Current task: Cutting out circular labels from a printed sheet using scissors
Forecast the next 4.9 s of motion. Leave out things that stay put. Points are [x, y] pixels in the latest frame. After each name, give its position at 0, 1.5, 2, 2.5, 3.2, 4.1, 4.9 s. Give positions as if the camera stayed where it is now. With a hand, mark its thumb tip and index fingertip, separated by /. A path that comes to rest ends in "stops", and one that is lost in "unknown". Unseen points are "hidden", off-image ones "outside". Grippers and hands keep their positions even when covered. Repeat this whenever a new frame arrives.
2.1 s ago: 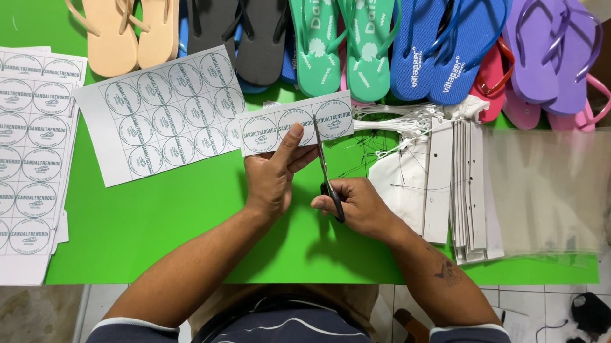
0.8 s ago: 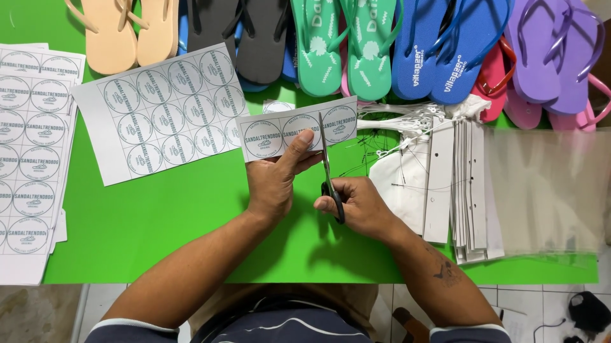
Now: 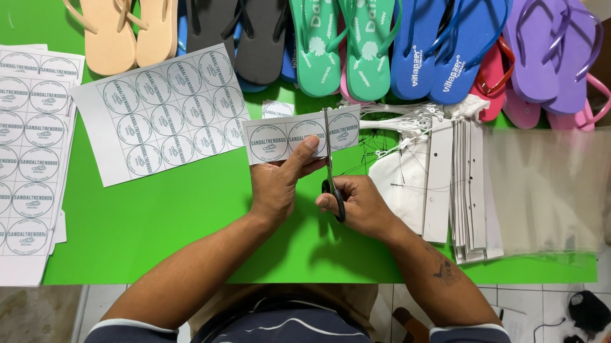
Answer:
black-handled scissors: [330, 169] [412, 137] [411, 138] [412, 140] [409, 146] [404, 149] [358, 151]
paper strip of printed labels: [302, 134] [342, 203] stops
single square label with round logo: hidden [325, 140] [331, 148] [332, 150] [345, 147] [335, 147] [294, 115]
left hand: [316, 138]/[306, 128] [322, 154]/[304, 130] [319, 146]/[311, 143] [322, 152]/[310, 145] [339, 157]/[332, 151] [336, 155]/[328, 160] [299, 125]/[298, 120]
right hand: [314, 196]/[325, 209] [365, 137]/[370, 136] [361, 139]/[374, 135] [358, 143]/[375, 137] [353, 151]/[376, 139] [348, 154]/[371, 140] [331, 176]/[334, 174]

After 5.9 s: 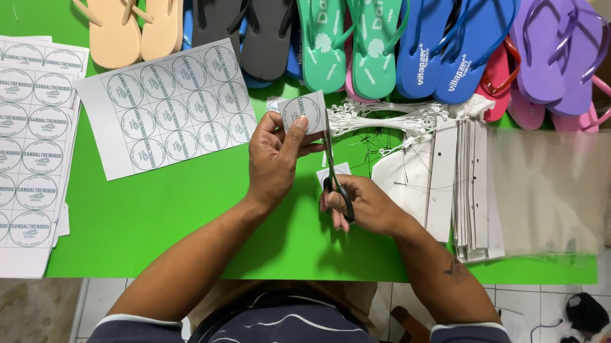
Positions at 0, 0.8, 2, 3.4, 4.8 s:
black-handled scissors: [331, 165] [332, 165] [332, 164] [326, 168] [360, 152]
single square label with round logo: [304, 114] [307, 119] [305, 118] [297, 125] [305, 133]
left hand: [302, 119]/[298, 129] [304, 123]/[299, 133] [305, 122]/[299, 132] [301, 112]/[297, 127] [312, 123]/[308, 136]
right hand: [325, 192]/[324, 205] [324, 190]/[327, 206] [323, 191]/[330, 207] [316, 196]/[328, 212] [343, 165]/[339, 184]

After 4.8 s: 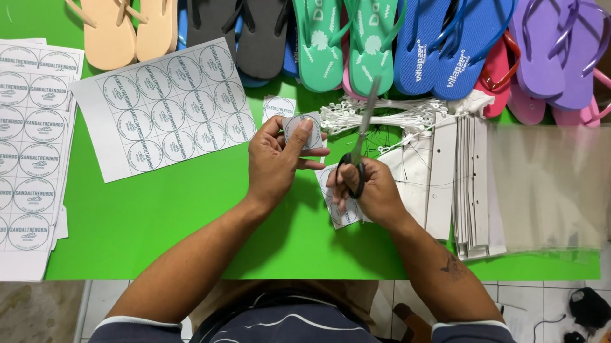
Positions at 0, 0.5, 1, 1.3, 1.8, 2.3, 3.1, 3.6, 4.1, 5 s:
black-handled scissors: [358, 150] [398, 144] [416, 154] [393, 142] [335, 168] [333, 168] [333, 167] [333, 167] [332, 166] [339, 161]
single square label with round logo: [302, 131] [326, 154] [332, 145] [321, 132] [307, 120] stops
left hand: [309, 122]/[305, 134] [341, 162]/[334, 162] [340, 149]/[332, 151] [331, 138]/[324, 144] [312, 128]/[305, 134] stops
right hand: [340, 163]/[338, 182] [348, 155]/[373, 144] [354, 153]/[378, 143] [363, 155]/[348, 154] [322, 195]/[324, 209] [320, 196]/[326, 211] [320, 195]/[327, 212] [320, 194]/[328, 213] [319, 194]/[330, 215] [322, 187]/[330, 211]

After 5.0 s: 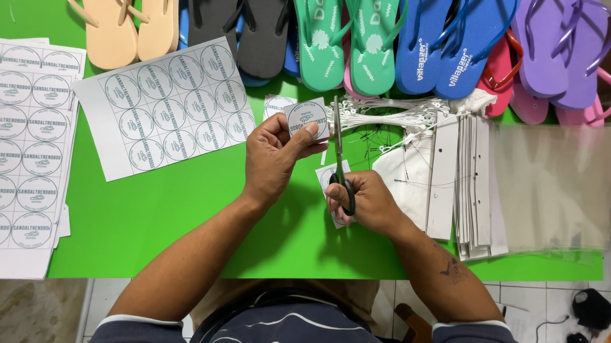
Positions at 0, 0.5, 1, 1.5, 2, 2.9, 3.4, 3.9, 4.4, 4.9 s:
black-handled scissors: [340, 160] [420, 149] [416, 149] [342, 164] [332, 169] stops
single square label with round logo: [306, 120] [341, 162] [333, 144] [305, 118] stops
left hand: [313, 127]/[303, 136] [346, 173]/[334, 170] [342, 150]/[333, 156] [313, 123]/[309, 130] stops
right hand: [323, 186]/[330, 210] [356, 150]/[380, 139] [359, 151]/[371, 146] [330, 187]/[322, 205] [320, 196]/[326, 212] stops

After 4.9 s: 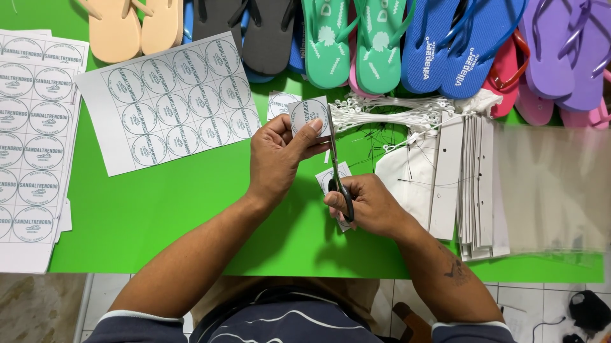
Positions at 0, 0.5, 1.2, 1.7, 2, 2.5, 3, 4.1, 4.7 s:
black-handled scissors: [335, 165] [331, 166] [331, 166] [331, 166] [331, 166] [332, 165] [333, 165] [393, 145] [415, 153]
single square label with round logo: [309, 117] [303, 122] [301, 123] [303, 125] [304, 125] [306, 126] [308, 127] [323, 145] [334, 156]
left hand: [317, 123]/[311, 131] [310, 115]/[305, 125] [307, 113]/[304, 126] [311, 116]/[308, 128] [311, 115]/[307, 128] [312, 118]/[309, 130] [314, 121]/[310, 132] [337, 137]/[328, 144] [326, 128]/[325, 126]
right hand: [322, 192]/[332, 214] [320, 196]/[332, 217] [318, 198]/[332, 217] [318, 196]/[332, 215] [320, 197]/[333, 216] [320, 196]/[332, 216] [320, 195]/[333, 214] [353, 164]/[354, 158] [354, 158]/[382, 147]

